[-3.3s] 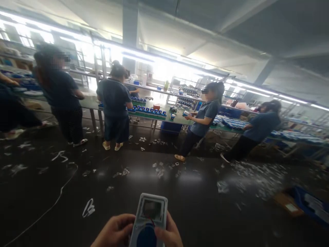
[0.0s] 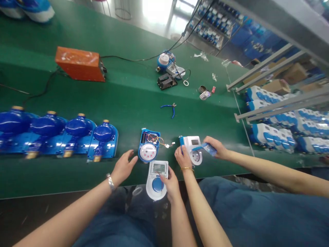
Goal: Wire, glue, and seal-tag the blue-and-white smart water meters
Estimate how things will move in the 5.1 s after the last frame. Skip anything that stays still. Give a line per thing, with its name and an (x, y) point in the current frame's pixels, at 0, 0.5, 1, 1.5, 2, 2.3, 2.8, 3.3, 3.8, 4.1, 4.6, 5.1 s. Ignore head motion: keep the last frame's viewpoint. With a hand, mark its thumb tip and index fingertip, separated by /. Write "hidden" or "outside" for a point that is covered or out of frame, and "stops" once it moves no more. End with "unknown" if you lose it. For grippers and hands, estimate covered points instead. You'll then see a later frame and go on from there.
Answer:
open blue water meter body with dial and wires: (149, 145) (140, 139) (140, 135) stops
left hand: (138, 157)/(134, 151) (137, 134)/(136, 131) (134, 146)/(133, 138) (155, 175)/(155, 160) (149, 168)/(146, 154) (151, 175)/(147, 154) (152, 172)/(147, 155) (152, 173)/(148, 156) (152, 173)/(148, 155) (152, 173)/(148, 154) (152, 173)/(149, 153) (151, 162)/(148, 153)

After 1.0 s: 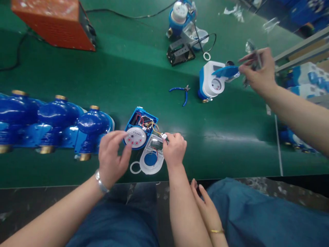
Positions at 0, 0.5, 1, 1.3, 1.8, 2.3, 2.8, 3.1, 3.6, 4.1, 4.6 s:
left hand: (131, 145)/(129, 134) (158, 176)/(159, 159) (150, 168)/(148, 151) (153, 176)/(149, 150) (154, 172)/(149, 151) (154, 174)/(150, 153) (154, 173)/(150, 152) (154, 173)/(150, 151) (154, 173)/(151, 150) (154, 161)/(151, 150) (160, 169)/(153, 150)

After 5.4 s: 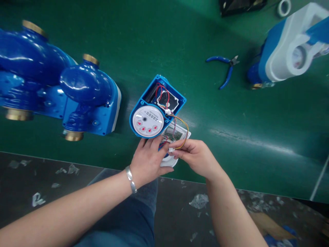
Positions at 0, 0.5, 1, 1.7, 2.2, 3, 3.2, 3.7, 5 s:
white meter cover with blue lid: (171, 143) (170, 146) (169, 149) (169, 148) (169, 149) (168, 150) (167, 150) (165, 149) (169, 152)
left hand: (169, 168)/(168, 145) (169, 168)/(167, 142) (168, 169)/(167, 142) (168, 167)/(167, 144) (168, 167)/(167, 145) (167, 167)/(170, 144) (167, 167)/(170, 144) (157, 155)/(160, 149) (182, 120)/(183, 123)
right hand: (170, 152)/(167, 149) (171, 136)/(167, 135) (170, 135)/(167, 134) (172, 136)/(168, 134) (170, 135)/(168, 135) (171, 134)/(168, 135) (171, 135)/(168, 135) (169, 131)/(169, 135) (178, 137)/(175, 132)

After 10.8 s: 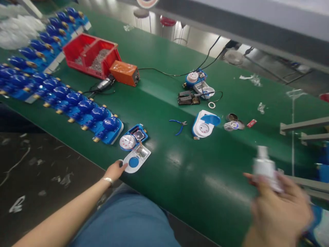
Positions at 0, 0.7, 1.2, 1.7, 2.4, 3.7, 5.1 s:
small white glue bottle: (265, 170) (148, 149) (144, 148) (142, 148) (145, 149) (146, 154) (142, 152)
left hand: (125, 165)/(123, 163) (125, 160)/(127, 157) (125, 159)/(127, 156) (125, 160)/(127, 155) (124, 160)/(127, 155) (135, 170)/(135, 162) (135, 168)/(138, 161)
right hand: (227, 167)/(231, 163) (147, 149)/(147, 147) (144, 146)/(143, 147) (143, 147)/(143, 148) (144, 147)/(144, 149) (146, 152)/(146, 153) (142, 151)/(142, 151)

